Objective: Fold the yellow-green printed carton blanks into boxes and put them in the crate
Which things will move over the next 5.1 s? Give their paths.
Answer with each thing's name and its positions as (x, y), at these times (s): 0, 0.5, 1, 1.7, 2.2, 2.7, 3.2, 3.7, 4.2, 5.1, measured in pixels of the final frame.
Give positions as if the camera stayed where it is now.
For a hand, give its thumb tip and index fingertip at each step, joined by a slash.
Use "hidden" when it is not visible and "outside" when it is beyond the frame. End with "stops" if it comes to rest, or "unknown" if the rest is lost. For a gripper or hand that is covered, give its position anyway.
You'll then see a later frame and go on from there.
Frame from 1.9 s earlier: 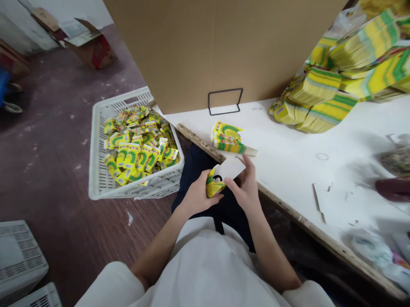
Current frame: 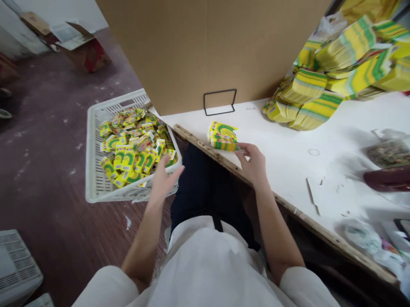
yellow-green printed carton: (223, 134) (226, 130) (190, 174) (194, 177) (202, 173) (205, 174) (207, 192) (225, 190) (210, 185) (211, 185)
left hand: (182, 166)/(170, 156) (214, 187)/(213, 176) (183, 170)/(197, 164) unknown
right hand: (236, 150)/(236, 144) (229, 138)/(233, 135) (197, 190)/(205, 186) (200, 190)/(201, 181) (208, 183)/(207, 184) (213, 179)/(213, 180) (216, 194)/(208, 196) (220, 181)/(217, 173) (211, 192)/(209, 171) (215, 192)/(208, 183)

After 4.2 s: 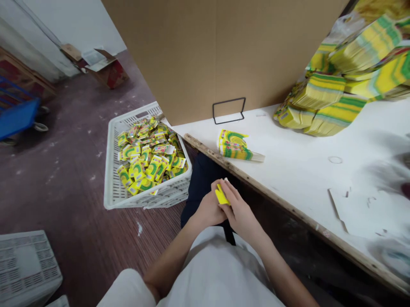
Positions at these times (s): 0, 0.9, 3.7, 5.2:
yellow-green printed carton: (222, 195) (221, 195) (210, 195) (211, 202)
left hand: (230, 208)/(230, 187) (221, 208)/(222, 189) (213, 206)/(210, 190) (210, 214)/(213, 197)
right hand: (223, 202)/(220, 180) (227, 203)/(219, 192) (214, 203)/(212, 196) (216, 214)/(213, 203)

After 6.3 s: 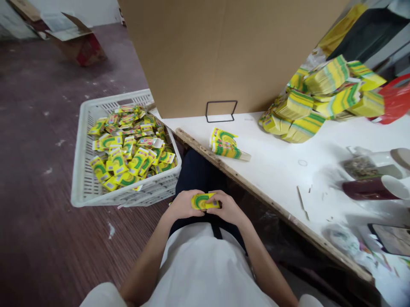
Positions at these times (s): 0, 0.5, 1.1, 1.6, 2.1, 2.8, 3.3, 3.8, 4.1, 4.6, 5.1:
yellow-green printed carton: (224, 139) (224, 139) (224, 139) (224, 139) (223, 138) (224, 133) (171, 172) (171, 171) (174, 174) (182, 180) (195, 178)
left hand: (202, 214)/(205, 197) (201, 200)/(199, 183) (166, 173)/(158, 161) (180, 182)/(174, 168) (189, 189)/(187, 174) (198, 191)/(198, 176) (179, 162)/(179, 167) (177, 164)/(183, 160) (168, 166)/(180, 169) (166, 170)/(184, 174) (179, 166)/(176, 164)
right hand: (206, 211)/(205, 204) (209, 198)/(214, 181) (205, 207)/(204, 193) (224, 166)/(221, 161) (225, 144)/(232, 140) (232, 141)/(234, 136) (180, 184)/(184, 180) (179, 188)/(185, 181) (179, 192)/(185, 187) (185, 195)/(188, 185) (203, 183)/(197, 182)

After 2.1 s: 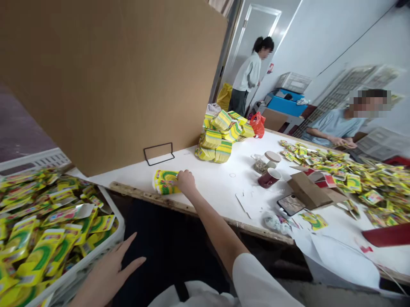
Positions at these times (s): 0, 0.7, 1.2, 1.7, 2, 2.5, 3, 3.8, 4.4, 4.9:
yellow-green printed carton: (168, 178) (166, 175) (110, 243) (109, 242) (114, 243) (128, 245) (145, 234) (159, 241) (159, 237) (155, 249)
left hand: (139, 254)/(136, 234) (152, 249)/(151, 229) (121, 224)/(123, 231) (113, 230)/(125, 220) (101, 238)/(122, 233) (98, 246)/(130, 237) (118, 231)/(115, 230) (169, 251)/(155, 230) (164, 252)/(154, 230) (160, 262)/(153, 240)
right hand: (172, 183)/(178, 177) (175, 179)/(177, 173) (125, 254)/(130, 246) (125, 261)/(133, 245) (125, 266)/(133, 254) (135, 265)/(137, 249) (156, 236)/(149, 238) (151, 236)/(147, 233) (156, 238)/(151, 226) (160, 247)/(145, 235)

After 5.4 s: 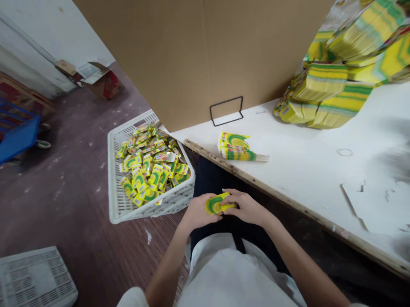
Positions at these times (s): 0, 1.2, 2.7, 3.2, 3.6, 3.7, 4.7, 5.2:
yellow-green printed carton: (234, 142) (236, 140) (203, 201) (207, 194) (205, 189) (207, 194) (214, 201) (213, 204)
left hand: (220, 218)/(218, 199) (228, 207)/(230, 198) (192, 189)/(198, 187) (199, 189)/(202, 194) (179, 187)/(183, 176) (184, 195)/(184, 174) (219, 214)/(217, 194) (216, 216)/(215, 197)
right hand: (224, 210)/(218, 205) (244, 145)/(245, 145) (205, 204)/(205, 198) (213, 196)/(217, 201) (219, 195)/(211, 192) (221, 196)/(210, 194) (214, 207)/(208, 188) (219, 209)/(211, 204)

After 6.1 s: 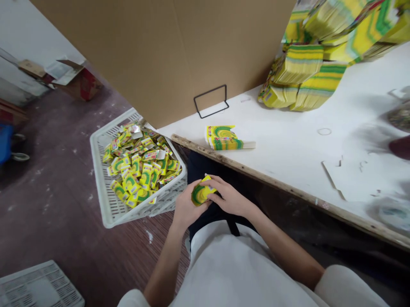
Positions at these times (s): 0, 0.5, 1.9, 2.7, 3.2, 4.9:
yellow-green printed carton: (203, 191) (150, 164) stops
yellow-green printed carton: (220, 134) (221, 135) (192, 184) (193, 190) (191, 185) (208, 187)
left hand: (209, 201)/(202, 183) (192, 186)/(182, 174) (186, 183)/(189, 172) (184, 190)/(187, 177) (178, 184)/(184, 170) (214, 202)/(200, 178)
right hand: (209, 195)/(199, 184) (229, 136)/(231, 132) (203, 193)/(208, 194) (200, 192)/(212, 192) (198, 194)/(206, 188) (205, 185)/(202, 168)

